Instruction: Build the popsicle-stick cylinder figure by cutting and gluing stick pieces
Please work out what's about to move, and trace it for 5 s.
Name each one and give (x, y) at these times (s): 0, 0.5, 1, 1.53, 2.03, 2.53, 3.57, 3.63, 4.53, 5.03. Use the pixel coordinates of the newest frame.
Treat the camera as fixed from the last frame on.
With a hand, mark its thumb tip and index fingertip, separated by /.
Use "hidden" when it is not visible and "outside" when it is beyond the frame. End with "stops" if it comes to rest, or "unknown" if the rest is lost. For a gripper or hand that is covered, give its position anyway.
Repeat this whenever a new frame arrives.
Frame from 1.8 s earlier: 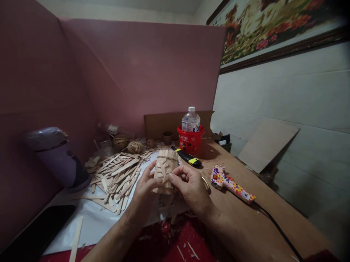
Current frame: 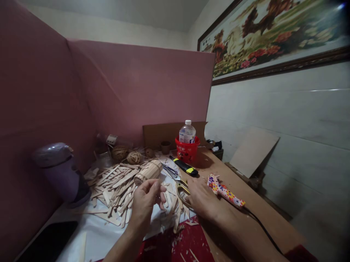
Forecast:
gold-handled scissors: (181, 186) (190, 188) (186, 198) (182, 209) (180, 208) (181, 207) (178, 208) (177, 208) (189, 186) (189, 187)
tiny wooden stick piece: hidden (160, 183) (159, 181) (159, 183) (160, 184) (162, 183) (161, 187) (162, 187) (171, 193) (173, 195)
left hand: (163, 180)/(163, 185) (164, 182)/(161, 183) (161, 181)/(159, 188) (161, 183)/(159, 194) (161, 183)/(158, 193) (163, 182)/(163, 194) (163, 185)/(161, 200) (163, 185)/(160, 200) (172, 192)/(171, 205) (176, 195)/(174, 210)
right hand: (188, 190)/(186, 184) (181, 194)/(179, 189) unknown

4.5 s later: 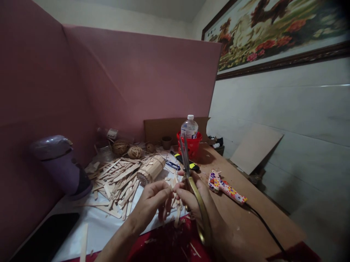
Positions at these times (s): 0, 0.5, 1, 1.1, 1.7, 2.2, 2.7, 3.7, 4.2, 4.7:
popsicle-stick cylinder figure: (151, 170) (151, 170) (151, 170) (151, 170) (151, 170) (151, 170) (151, 170) (152, 167) (160, 171) (165, 175)
gold-handled scissors: (191, 182) (191, 182) (190, 184) (190, 183) (195, 180) (192, 180) (188, 189) (204, 195) stops
tiny wooden stick piece: (172, 188) (175, 190) (171, 189) (172, 189) (174, 188) (173, 188) (164, 180) (167, 170) (169, 175) (169, 177)
left hand: (173, 187)/(172, 200) (177, 191)/(175, 205) (173, 196)/(173, 205) (172, 197)/(174, 205) (173, 186)/(171, 197) (174, 186)/(172, 196) (165, 179)/(163, 189) (153, 172)/(143, 161) (161, 178)/(152, 166) (163, 176)/(155, 173)
right hand: (176, 187)/(179, 174) (175, 185)/(180, 173) (172, 186)/(180, 175) (172, 186)/(180, 175) (177, 182)/(182, 172) (175, 181)/(180, 172) (193, 190)/(190, 185) (167, 170)/(168, 172) (168, 174)/(170, 174) (168, 175)/(170, 176)

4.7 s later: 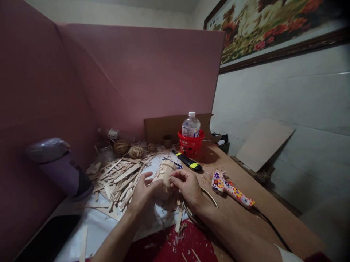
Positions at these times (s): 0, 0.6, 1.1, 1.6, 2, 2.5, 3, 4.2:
tiny wooden stick piece: (169, 179) (167, 183) (165, 185) (169, 183) stops
left hand: (163, 177)/(155, 174) (173, 192)/(157, 168) (174, 191)/(155, 167) (165, 183)/(154, 166) stops
right hand: (168, 177)/(170, 177) (168, 181)/(169, 182) (168, 185)/(168, 187) (169, 182)/(170, 186) stops

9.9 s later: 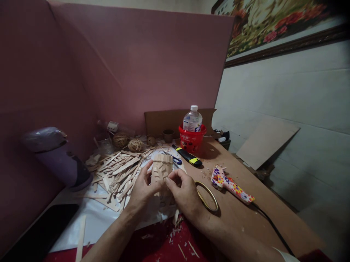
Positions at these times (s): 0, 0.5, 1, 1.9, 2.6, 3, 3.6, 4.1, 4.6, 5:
popsicle-stick cylinder figure: (161, 172) (159, 171) (159, 173) (159, 175) (161, 175) (161, 175) (161, 175) (161, 175) (160, 174) (146, 167)
tiny wooden stick piece: (165, 178) (163, 177) (164, 178) (164, 179) (165, 179) (166, 178) (167, 176) (166, 176) (164, 177) (173, 169)
left hand: (165, 177)/(153, 160) (163, 177)/(151, 160) (157, 177)/(151, 161) (164, 181)/(162, 168) (166, 180)/(164, 167) (167, 179)/(165, 169) (167, 180)/(163, 169) (167, 179)/(164, 169) (167, 179)/(159, 164) (151, 171)/(145, 164)
right hand: (167, 178)/(168, 181) (166, 176)/(168, 180) (166, 177)/(169, 180) (165, 179)/(169, 181) (166, 178)/(169, 180) (166, 178)/(169, 180) (168, 175)/(169, 180) (167, 175)/(168, 179) (166, 176)/(167, 180) (174, 169)/(174, 170)

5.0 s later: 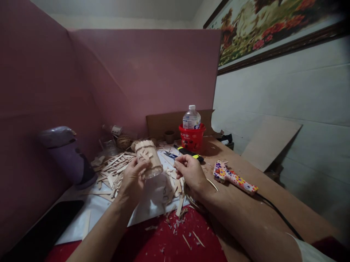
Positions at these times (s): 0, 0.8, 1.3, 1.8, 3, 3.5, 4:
popsicle-stick cylinder figure: (148, 159) (157, 166) (159, 164) (161, 165) (165, 169) stops
floral hot glue gun: (233, 178) (233, 178) (229, 175) (242, 155) (195, 178) stops
left hand: (153, 161)/(147, 157) (161, 167)/(157, 162) (164, 167)/(160, 162) (165, 169)/(165, 163) (167, 174)/(174, 165) stops
right hand: (175, 162)/(175, 163) (197, 165)/(193, 168) (226, 180)/(223, 169) (239, 159)/(238, 162) (195, 183)/(198, 191) (194, 181)/(196, 189) (193, 181)/(198, 195)

